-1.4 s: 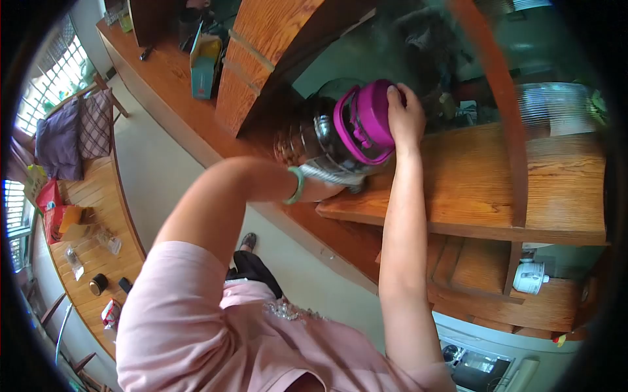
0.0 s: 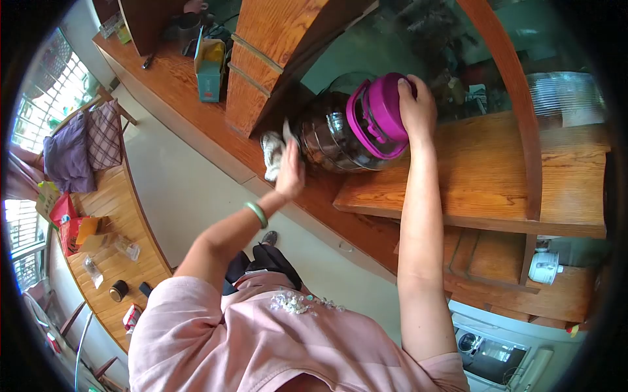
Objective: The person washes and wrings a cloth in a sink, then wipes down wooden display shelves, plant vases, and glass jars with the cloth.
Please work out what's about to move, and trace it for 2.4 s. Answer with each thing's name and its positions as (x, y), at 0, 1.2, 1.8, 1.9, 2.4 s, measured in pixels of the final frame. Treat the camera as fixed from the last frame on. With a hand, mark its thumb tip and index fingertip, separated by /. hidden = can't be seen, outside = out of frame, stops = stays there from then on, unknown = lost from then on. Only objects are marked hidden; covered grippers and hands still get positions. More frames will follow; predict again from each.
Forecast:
white-grey cleaning cloth: (275, 154) (292, 170) (290, 156) (296, 147) (291, 167)
left hand: (301, 165)/(295, 142) (302, 191)/(316, 181) (293, 134)/(293, 123) (301, 113)/(303, 104) (294, 149)/(290, 140)

